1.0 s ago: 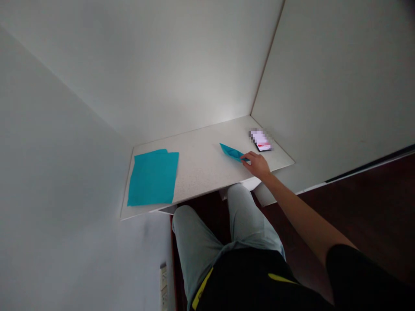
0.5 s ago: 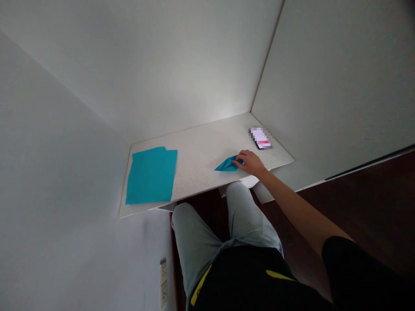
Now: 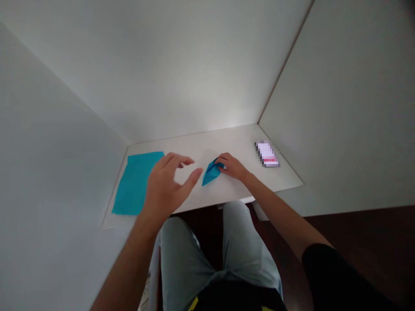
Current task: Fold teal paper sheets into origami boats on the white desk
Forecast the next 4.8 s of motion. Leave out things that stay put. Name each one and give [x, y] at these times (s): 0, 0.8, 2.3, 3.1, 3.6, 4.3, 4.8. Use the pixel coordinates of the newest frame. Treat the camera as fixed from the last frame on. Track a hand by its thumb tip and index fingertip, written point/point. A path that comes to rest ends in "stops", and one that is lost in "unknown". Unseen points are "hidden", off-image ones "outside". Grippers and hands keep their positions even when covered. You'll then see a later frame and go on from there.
teal origami paper sheet: [212, 172] [205, 153] [204, 145] [202, 138] [206, 149] [199, 147] [196, 148]
left hand: [198, 169]/[192, 158] [201, 150]/[198, 151] [195, 146]/[196, 146] [192, 142]/[192, 138] [201, 146]/[200, 147] [195, 142]/[192, 142] [184, 140]/[175, 138]
right hand: [219, 167]/[214, 165] [203, 149]/[208, 152] [207, 142]/[214, 138] [207, 142]/[213, 137] [207, 143]/[212, 143] [206, 147]/[203, 141] [205, 150]/[201, 139]

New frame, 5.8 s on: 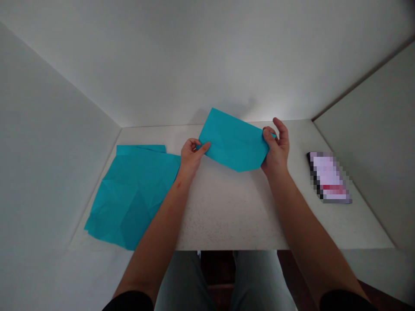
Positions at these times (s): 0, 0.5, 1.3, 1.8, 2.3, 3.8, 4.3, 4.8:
teal origami paper sheet: [234, 142] [224, 137] [220, 134] [225, 143] [216, 150] [239, 200] [235, 198] [232, 199]
left hand: [211, 142]/[199, 143] [202, 137]/[196, 136] [197, 136]/[198, 137] [186, 134]/[185, 131] [185, 140]/[173, 132] [240, 202]/[230, 178] [232, 210]/[218, 182] [226, 207]/[218, 182]
right hand: [264, 131]/[272, 116] [242, 141]/[245, 130] [236, 146]/[244, 127] [272, 136]/[267, 131] [247, 142]/[252, 131] [263, 210]/[261, 190] [266, 184]/[260, 171] [223, 204]/[223, 183]

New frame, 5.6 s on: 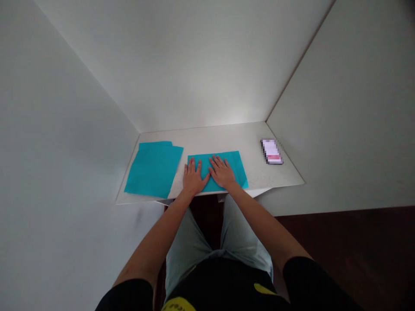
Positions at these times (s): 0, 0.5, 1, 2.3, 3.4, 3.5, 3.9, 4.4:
teal origami paper sheet: [216, 171] [214, 171] [215, 172] [214, 171] [214, 172] [216, 176] [200, 165] [161, 171]
left hand: [208, 173]/[199, 160] [222, 169]/[218, 157] [205, 166]/[195, 155] [204, 176]/[194, 163] [220, 196]/[217, 177] [217, 195]/[217, 182] [176, 165]/[178, 167] [147, 167]/[137, 161]
right hand: [210, 167]/[210, 158] [225, 164]/[229, 153] [223, 164]/[229, 152] [224, 174]/[226, 160] [230, 169]/[229, 157] [241, 163]/[238, 153] [251, 159]/[247, 154] [247, 160]/[244, 156]

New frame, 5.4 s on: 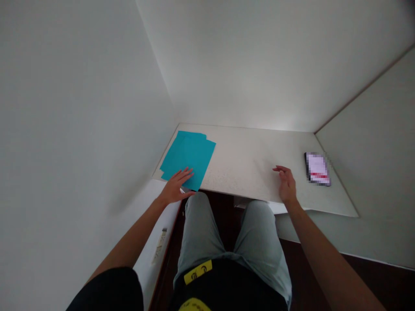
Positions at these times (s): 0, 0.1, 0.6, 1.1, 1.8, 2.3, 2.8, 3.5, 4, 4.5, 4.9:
teal origami paper sheet: [193, 162] [193, 163] [224, 168] [248, 177] [247, 172] [242, 171] [245, 172] [242, 180] [240, 177] [244, 180] [244, 182]
left hand: [194, 190]/[194, 173] [188, 191]/[192, 181] [225, 193]/[233, 191] [260, 198]/[270, 193] [242, 173]/[244, 161] [240, 171]/[233, 156] [239, 173]/[243, 163] [240, 185]/[242, 177] [241, 187]/[241, 174] [243, 194]/[243, 178] [231, 193]/[238, 187]
right hand: [281, 171]/[276, 168] [281, 171]/[275, 168] [279, 170]/[274, 168] [263, 200]/[261, 190] [246, 176]/[245, 164] [246, 172]/[248, 160] [251, 171]/[252, 159] [257, 197]/[251, 186] [251, 182]/[251, 174] [249, 189]/[253, 176] [251, 187]/[253, 175]

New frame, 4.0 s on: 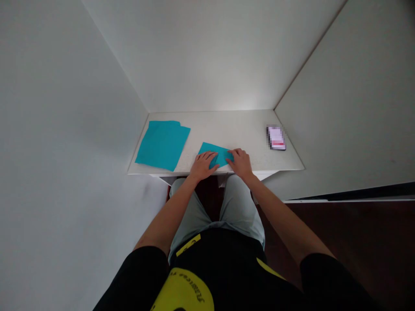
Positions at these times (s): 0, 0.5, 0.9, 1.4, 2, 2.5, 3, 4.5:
left hand: [218, 164]/[217, 153] [220, 171]/[219, 157] [210, 172]/[215, 166] [222, 163]/[221, 153] [213, 159]/[217, 150] [215, 160]/[222, 159] [212, 174]/[214, 167] [212, 177]/[213, 161]
right hand: [226, 159]/[226, 152] [225, 165]/[228, 153] [227, 164]/[227, 153] [226, 164]/[226, 153] [220, 172]/[222, 161] [228, 162]/[227, 150] [232, 169]/[228, 160] [227, 175]/[226, 158]

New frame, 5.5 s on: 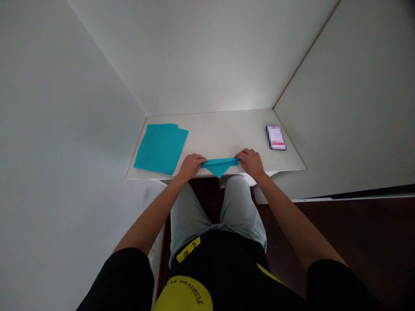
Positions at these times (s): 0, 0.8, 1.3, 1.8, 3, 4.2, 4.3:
left hand: [201, 164]/[208, 162] [206, 175]/[209, 163] [204, 176]/[208, 169] [206, 175]/[207, 167] [202, 164]/[198, 157] [210, 167]/[217, 160] [211, 168]/[219, 160]
right hand: [240, 158]/[235, 157] [226, 170]/[228, 157] [226, 174]/[231, 158] [224, 180]/[230, 160] [229, 160]/[232, 148] [230, 150]/[232, 145] [230, 150]/[232, 145]

